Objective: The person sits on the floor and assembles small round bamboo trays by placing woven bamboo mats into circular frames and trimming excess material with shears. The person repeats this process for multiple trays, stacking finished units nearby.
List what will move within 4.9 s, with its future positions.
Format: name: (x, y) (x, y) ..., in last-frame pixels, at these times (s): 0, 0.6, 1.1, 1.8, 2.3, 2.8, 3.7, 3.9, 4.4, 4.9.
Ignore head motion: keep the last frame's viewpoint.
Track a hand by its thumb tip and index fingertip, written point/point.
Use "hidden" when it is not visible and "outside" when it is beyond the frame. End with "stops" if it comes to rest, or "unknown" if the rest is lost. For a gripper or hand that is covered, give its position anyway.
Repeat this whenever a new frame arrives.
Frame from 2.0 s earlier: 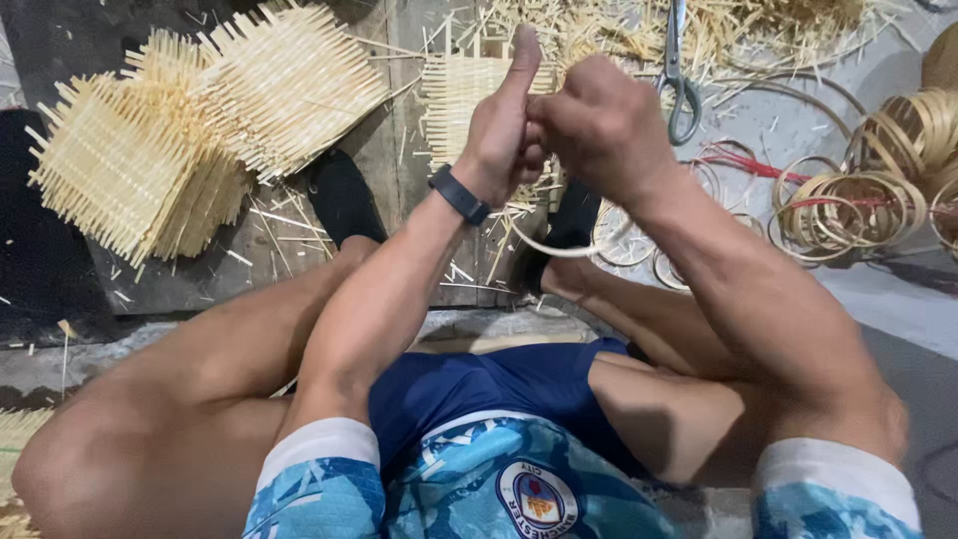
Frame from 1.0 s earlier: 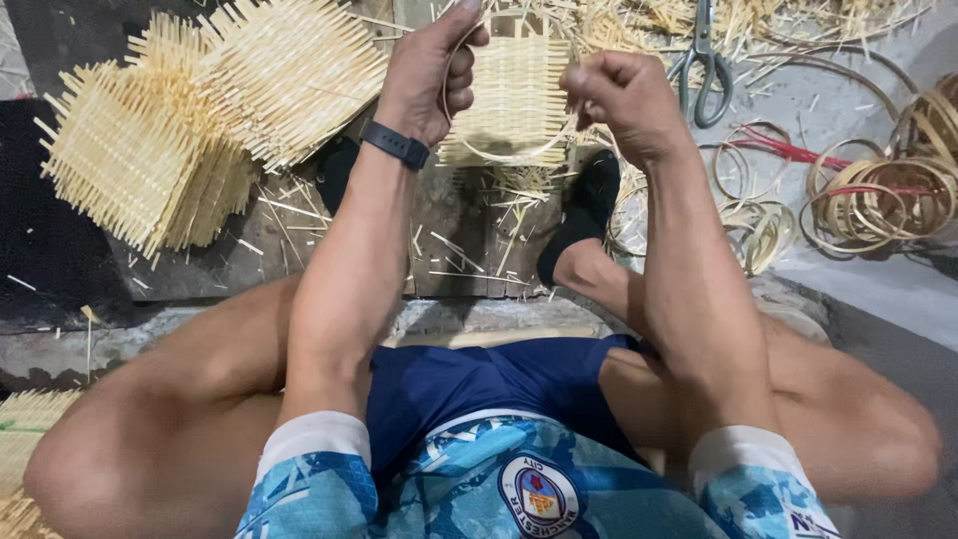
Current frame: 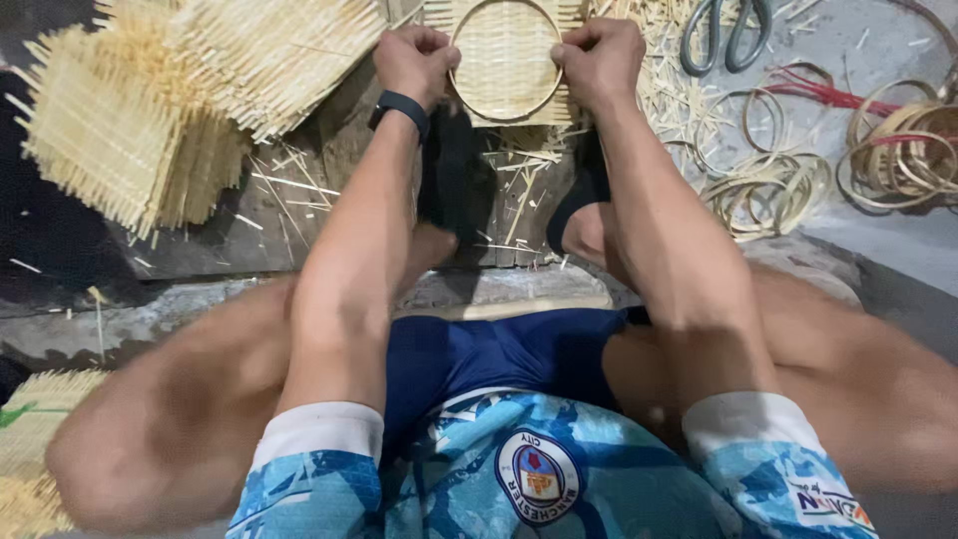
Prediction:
metal shears: (726, 21) (726, 21) (726, 21) (726, 21) (726, 21) outside (688, 35) (686, 26) (668, 5) (668, 5)
round wooden mold with handle: hidden hidden hidden hidden outside (547, 41) (553, 24) (554, 24) (572, 34) (564, 32)
thin bamboo ring: (506, 58) (515, 73) (523, 65) (522, 76) outside (547, 37) (550, 20) (549, 20) (568, 29) (560, 28)
woven bamboo mat: (504, 54) (504, 54) (504, 54) (520, 62) outside hidden hidden hidden hidden hidden
left hand: (451, 51)/(444, 44) (462, 61)/(452, 52) (514, 1)/(515, 1) outside/(503, 17) (530, 26)/(525, 4) (560, 78)/(526, 8) (567, 70)/(552, 2) (574, 65)/outside (567, 70)/outside (554, 78)/(575, 1)
right hand: (560, 48)/(570, 41) (565, 54)/(576, 43) (502, 122)/(503, 145) (558, 29)/(566, 55) outside (714, 53)/(755, 21) (632, 97)/(643, 121) (650, 94)/(681, 76) (660, 70)/(691, 45) (669, 55)/(688, 33)

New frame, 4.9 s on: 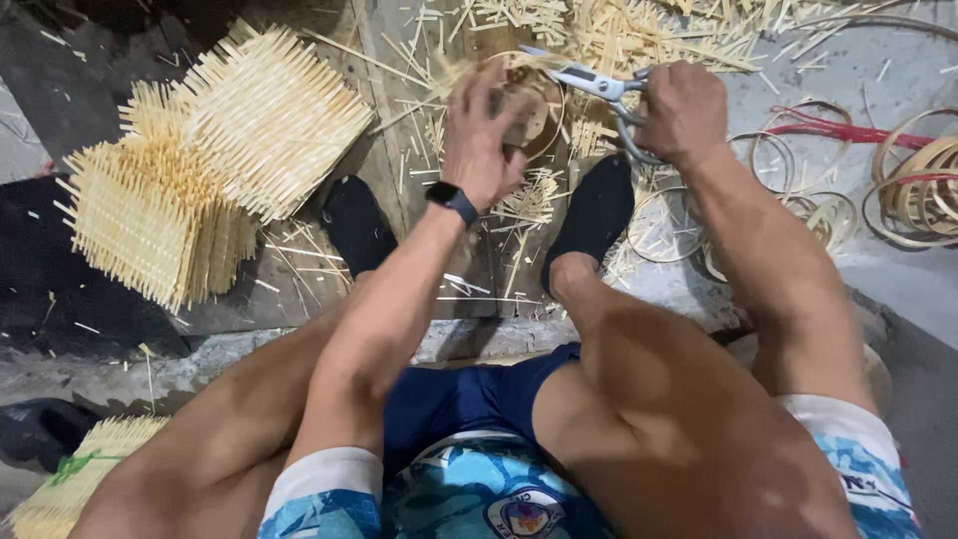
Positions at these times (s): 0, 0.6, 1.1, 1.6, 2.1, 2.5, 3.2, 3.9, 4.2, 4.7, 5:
metal shears: (611, 88) (597, 84) (590, 80) (602, 84) (597, 87) (659, 53) (703, 44) stops
round wooden mold with handle: (518, 109) (521, 117) (508, 109) (502, 109) (491, 106) (504, 110) (527, 148) (506, 119) (540, 137) (580, 139) (616, 136)
thin bamboo ring: (513, 106) (518, 115) (505, 106) (498, 107) (489, 106) (502, 106) (528, 141) (505, 119) (525, 122) (511, 112) outside
woven bamboo mat: hidden hidden hidden hidden hidden hidden hidden hidden (527, 117) (511, 112) outside
left hand: (515, 148)/(523, 85) (519, 156)/(528, 85) (507, 139)/(495, 81) (521, 146)/(502, 83) (521, 145)/(525, 93) (502, 111)/(476, 60) (512, 95)/(515, 82) (474, 147)/(482, 144) (514, 128)/(501, 107) (505, 46)/(504, 73) outside
right hand: (640, 107)/(658, 86) (618, 113)/(658, 83) (620, 106)/(645, 83) (626, 105)/(651, 87) (617, 105)/(644, 77) (651, 89)/(688, 70) (555, 114)/(560, 113) (541, 136)/(544, 146) (533, 154)/(550, 134) (602, 137)/(594, 140) (641, 137)/(622, 119)

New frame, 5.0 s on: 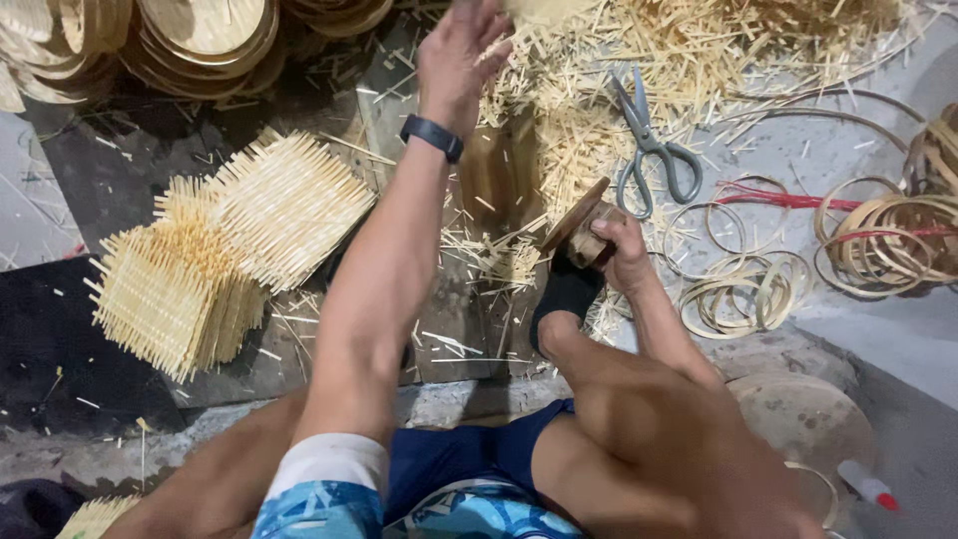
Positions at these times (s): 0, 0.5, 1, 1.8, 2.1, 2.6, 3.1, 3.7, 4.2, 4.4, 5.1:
round wooden mold with handle: (581, 225) (507, 212) (489, 213) hidden hidden hidden hidden hidden hidden hidden hidden
woven bamboo mat: (292, 210) (292, 210) (268, 216) (475, 206) (478, 207) (471, 193) (499, 215) stops
thin bamboo ring: hidden hidden hidden hidden hidden hidden hidden (613, 211) (540, 243) (517, 230) (543, 307)
left hand: (470, 11)/(487, 43) (484, 193)/(479, 185) (328, 217)/(321, 211) (451, 221)/(420, 198) (453, 225)/(444, 216) (438, 215)/(429, 206) (406, 193)/(377, 177) (540, 169)/(568, 171) (490, 199)/(473, 232) (449, 187)/(450, 227) (477, 183)/(516, 240)
right hand: (601, 225)/(584, 210) (535, 206)/(532, 198) (525, 215)/(522, 206) (530, 207)/(536, 200) (531, 205)/(535, 199) (539, 185)/(551, 168) (754, 252)/(771, 242) (674, 200)/(682, 201) (594, 176)/(619, 201) (575, 181)/(568, 180) (513, 257)/(506, 247)

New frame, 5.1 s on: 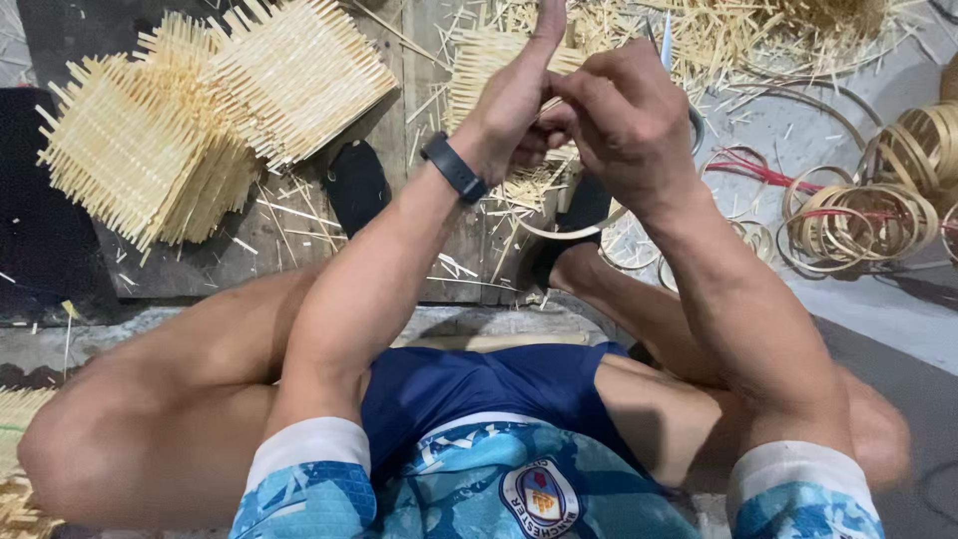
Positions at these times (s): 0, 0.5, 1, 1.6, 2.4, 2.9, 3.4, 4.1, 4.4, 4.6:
thin bamboo ring: (576, 168) (565, 129) (567, 98) (553, 134) (573, 123) (526, 107) hidden hidden hidden hidden
thin bamboo ring: hidden hidden hidden hidden hidden hidden hidden (551, 113) (561, 149) (557, 176)
left hand: (543, 11)/(555, 101) (509, 18)/(553, 60) (504, 40)/(521, 78) (531, 60)/(534, 85) (530, 54)/(523, 132) (474, 45)/(483, 83) (479, 67)/(476, 60) (527, 52)/(543, 60) (525, 86)/(530, 107) (528, 60)/(550, 122)
right hand: (561, 104)/(563, 82) (593, 68)/(594, 52) (659, 47)/(624, 77) (619, 58)/(604, 107) (664, 69)/(633, 125) (555, 112)/(542, 147) unknown

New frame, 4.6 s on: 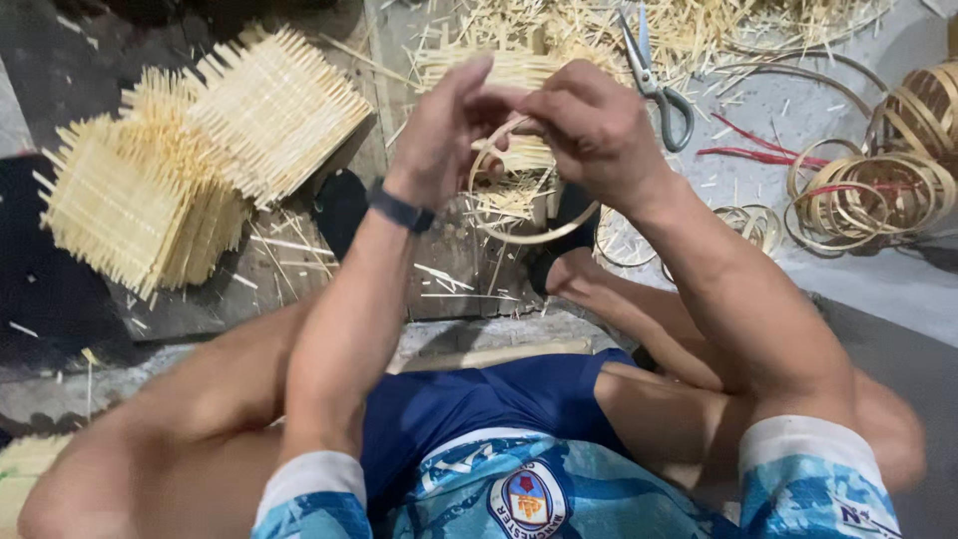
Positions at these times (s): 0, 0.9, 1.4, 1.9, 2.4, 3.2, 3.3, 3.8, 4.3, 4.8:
woven bamboo mat: (501, 102) (501, 102) (501, 102) (501, 102) (501, 102) (501, 102) (501, 102) (501, 102) (503, 127) (551, 64)
thin bamboo ring: (534, 178) (515, 122) (498, 121) (486, 118) (482, 127) (487, 131) (491, 139) (498, 131) (499, 140) (522, 88)
left hand: (494, 66)/(524, 125) (450, 49)/(461, 78) (450, 53)/(451, 83) (440, 105)/(435, 96) (438, 107)/(429, 102) (442, 116)/(434, 110) (443, 110)/(437, 100) (485, 75)/(471, 88) (493, 74)/(478, 90) (501, 92)/(499, 72)
right hand: (527, 116)/(530, 106) (588, 58)/(559, 89) (553, 79)/(545, 103) (532, 111)/(536, 102) (527, 114)/(532, 109) (531, 126)/(537, 119) (536, 119)/(542, 117) (479, 168)/(474, 188) (529, 101)/(533, 113) (663, 127)/(670, 128)

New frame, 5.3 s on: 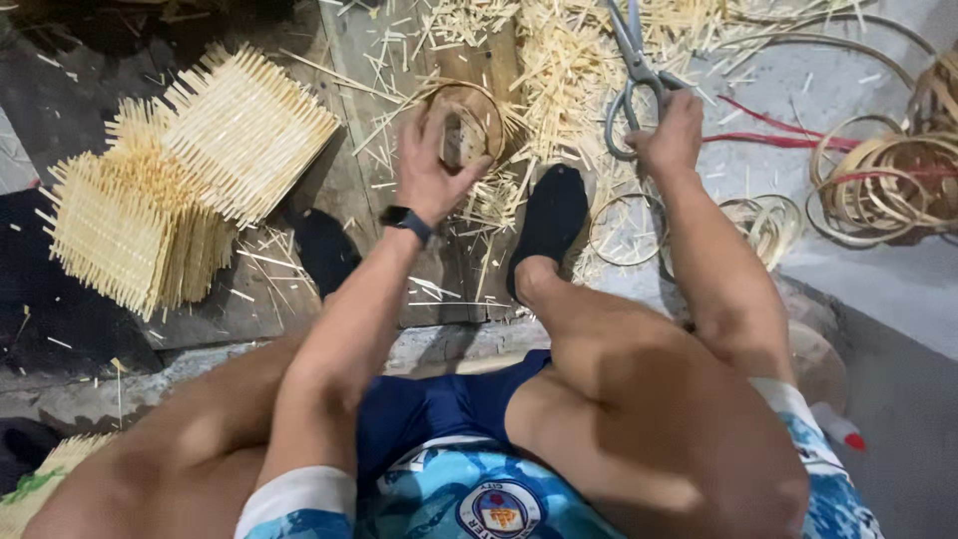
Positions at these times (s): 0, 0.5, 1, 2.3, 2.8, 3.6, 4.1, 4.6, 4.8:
metal shears: (641, 75) (601, 162) (614, 94) (538, 86) (544, 82) (533, 88) (544, 81) (533, 81) (533, 79)
round wooden mold with handle: (461, 129) (448, 102) (446, 93) (470, 118) (462, 113) (454, 115) (459, 110) (457, 109) (462, 117)
thin bamboo ring: (458, 126) (447, 99) (442, 90) (464, 116) (457, 114) (448, 114) (453, 109) (453, 109) (457, 116)
left hand: (471, 164)/(442, 115) (476, 137)/(440, 77) (463, 123)/(430, 73) (472, 144)/(477, 97) (483, 147)/(459, 84) (471, 143)/(442, 84) (459, 148)/(465, 89) (474, 149)/(482, 107) (464, 157)/(483, 125)
right hand: (634, 134)/(666, 109) (629, 183)/(637, 174) (617, 124)/(644, 119) (583, 104)/(595, 84) (589, 104)/(597, 82) (578, 104)/(586, 86) (573, 99)/(598, 83) (568, 105)/(596, 83) (576, 98)/(589, 82)

